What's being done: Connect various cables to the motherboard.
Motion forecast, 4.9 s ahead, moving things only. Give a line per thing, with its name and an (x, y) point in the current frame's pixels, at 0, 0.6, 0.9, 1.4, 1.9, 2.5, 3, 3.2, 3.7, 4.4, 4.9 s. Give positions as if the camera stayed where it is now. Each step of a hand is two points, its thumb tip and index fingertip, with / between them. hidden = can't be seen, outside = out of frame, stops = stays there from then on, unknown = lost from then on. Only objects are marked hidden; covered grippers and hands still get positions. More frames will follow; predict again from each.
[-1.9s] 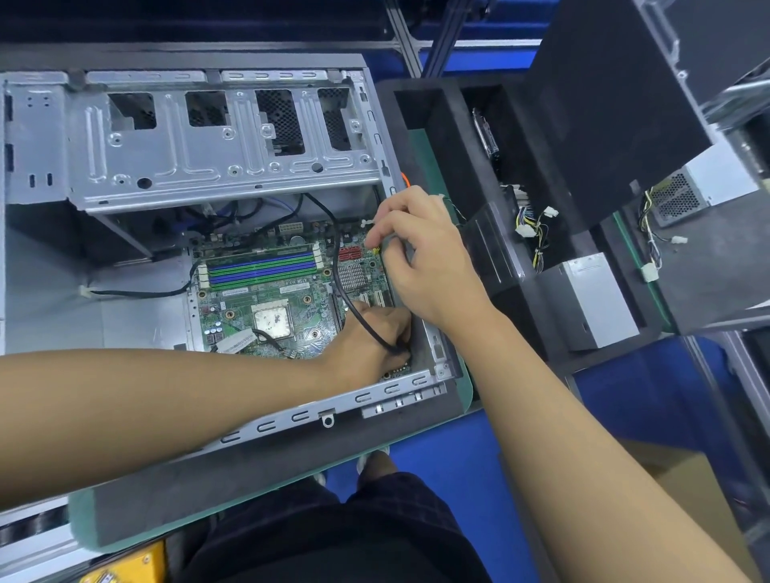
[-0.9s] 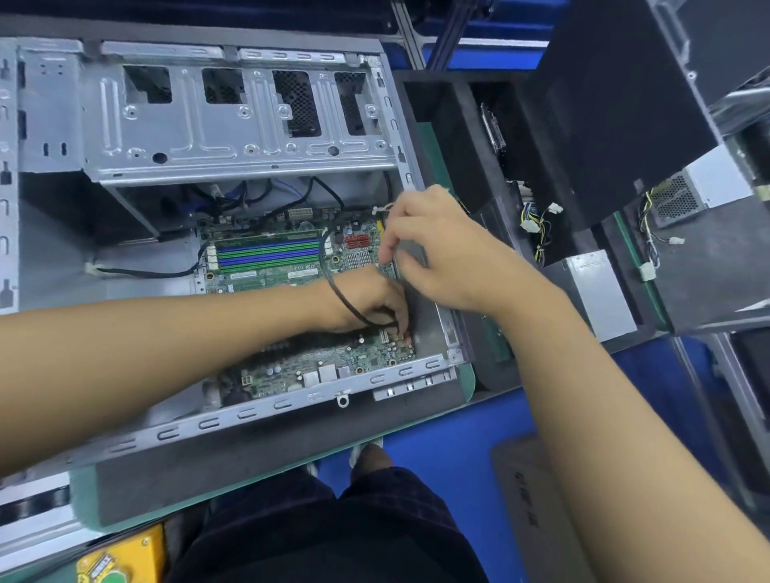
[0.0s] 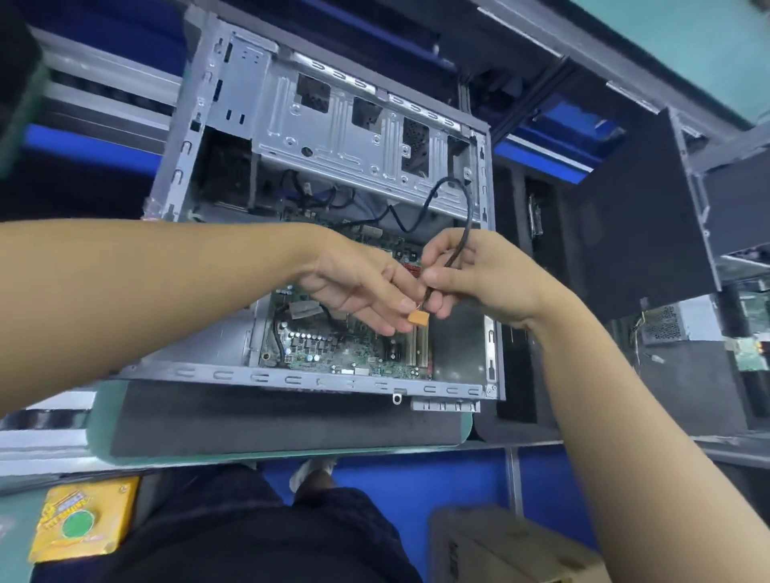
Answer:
black cable with orange connector: (455, 181) (461, 172) (435, 188) (427, 197) (443, 180) (448, 180) (436, 184) (439, 187) (468, 174) (443, 211) (392, 275)
left hand: (410, 312)/(432, 314) (421, 299)/(443, 297) (424, 324)/(431, 321) (442, 328)/(430, 320) (456, 305)/(458, 321) (461, 323)/(450, 322) (452, 325)/(447, 325) (452, 330)/(456, 335) (487, 287)/(499, 300) (441, 333)/(432, 335) (439, 362)/(437, 354)
right hand: (421, 279)/(424, 269) (427, 257)/(432, 253) (418, 288)/(431, 281) (425, 288)/(455, 280) (434, 276)/(459, 271) (439, 277)/(447, 271) (438, 281)/(445, 278) (441, 283)/(452, 280) (459, 247)/(457, 240) (456, 293)/(457, 277) (490, 293)/(494, 285)

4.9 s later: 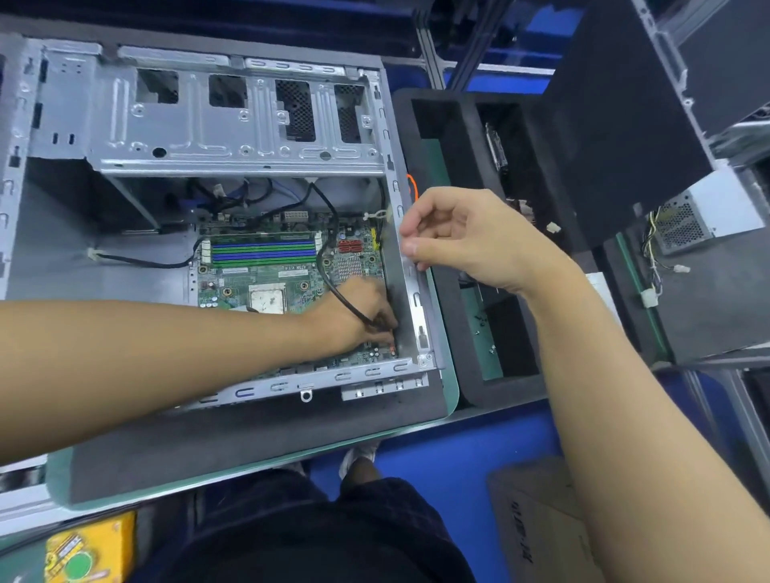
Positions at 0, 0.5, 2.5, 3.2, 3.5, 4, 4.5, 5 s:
black cable with orange connector: (321, 256) (322, 261) hidden hidden hidden hidden (321, 276) (321, 276)
thin black cable with white label: (162, 266) (162, 266) (162, 266) (162, 266) (162, 266) (166, 255) (188, 254) (237, 231)
right hand: (404, 250)/(408, 239) (404, 248)/(405, 237) (395, 247)/(395, 240) (384, 242)/(391, 241) (361, 235)/(361, 243) (209, 249)/(195, 256) (278, 241)/(260, 227) (265, 230)/(270, 221)

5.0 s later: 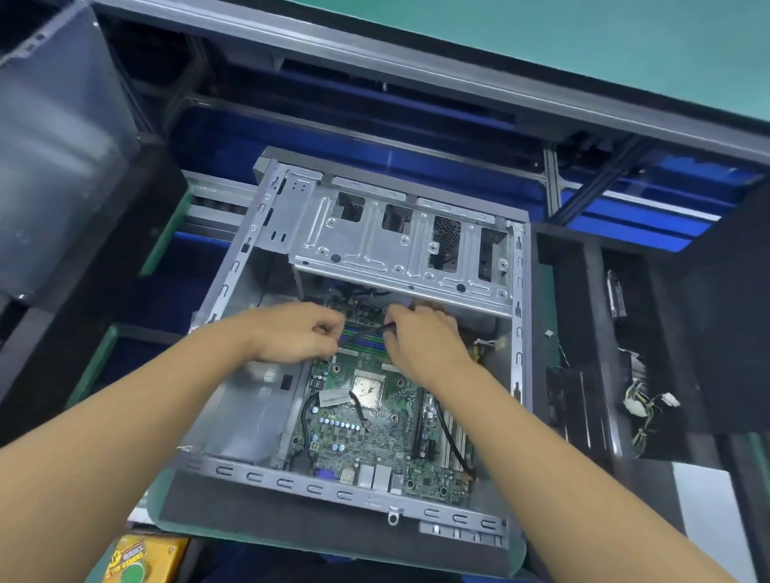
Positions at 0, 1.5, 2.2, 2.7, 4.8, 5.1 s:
thin black cable with white label: (367, 328) (292, 370) (306, 441) (312, 446) hidden (274, 324)
left hand: (330, 349)/(322, 348) (323, 318)/(333, 315) (415, 358)/(403, 369) (400, 356)/(402, 359) unknown
right hand: (387, 330)/(391, 321) (366, 365)/(355, 361) (408, 369)/(422, 351) (451, 339)/(433, 317) (536, 327)/(527, 302) (535, 327)/(525, 302)

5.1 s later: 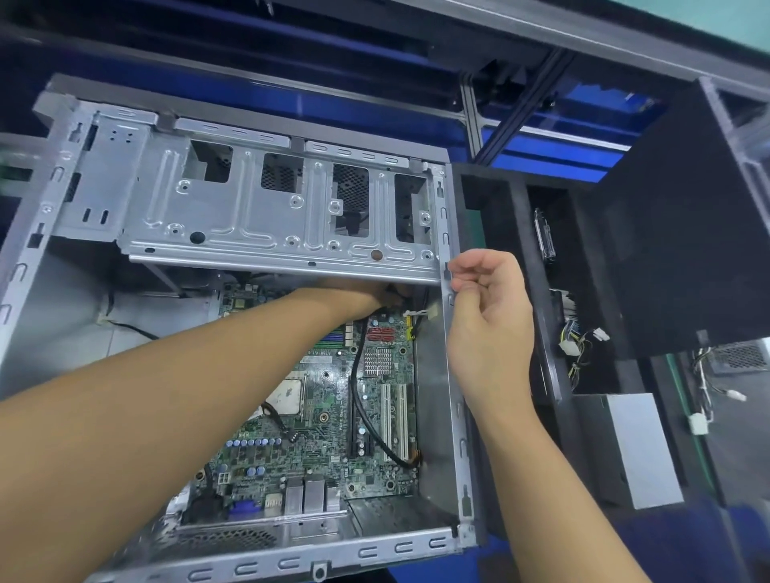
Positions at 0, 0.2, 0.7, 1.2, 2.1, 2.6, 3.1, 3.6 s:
thin black cable with white label: (142, 333) (145, 334) (151, 335) (157, 340) (156, 338) (148, 334) (141, 331) (142, 332)

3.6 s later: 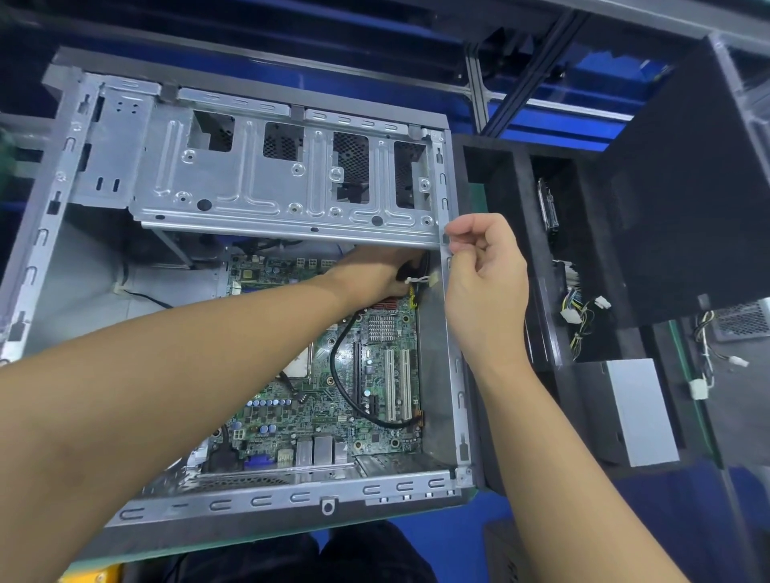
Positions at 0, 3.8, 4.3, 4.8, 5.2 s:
thin black cable with white label: (156, 302) hidden hidden (168, 307) (309, 355)

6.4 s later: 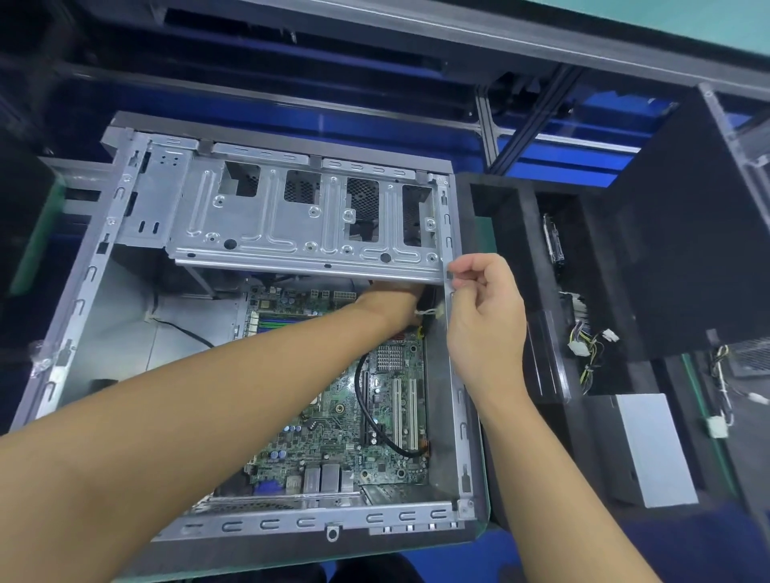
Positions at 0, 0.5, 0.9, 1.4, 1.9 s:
left hand: (419, 313)/(411, 299) (418, 319)/(424, 291) stops

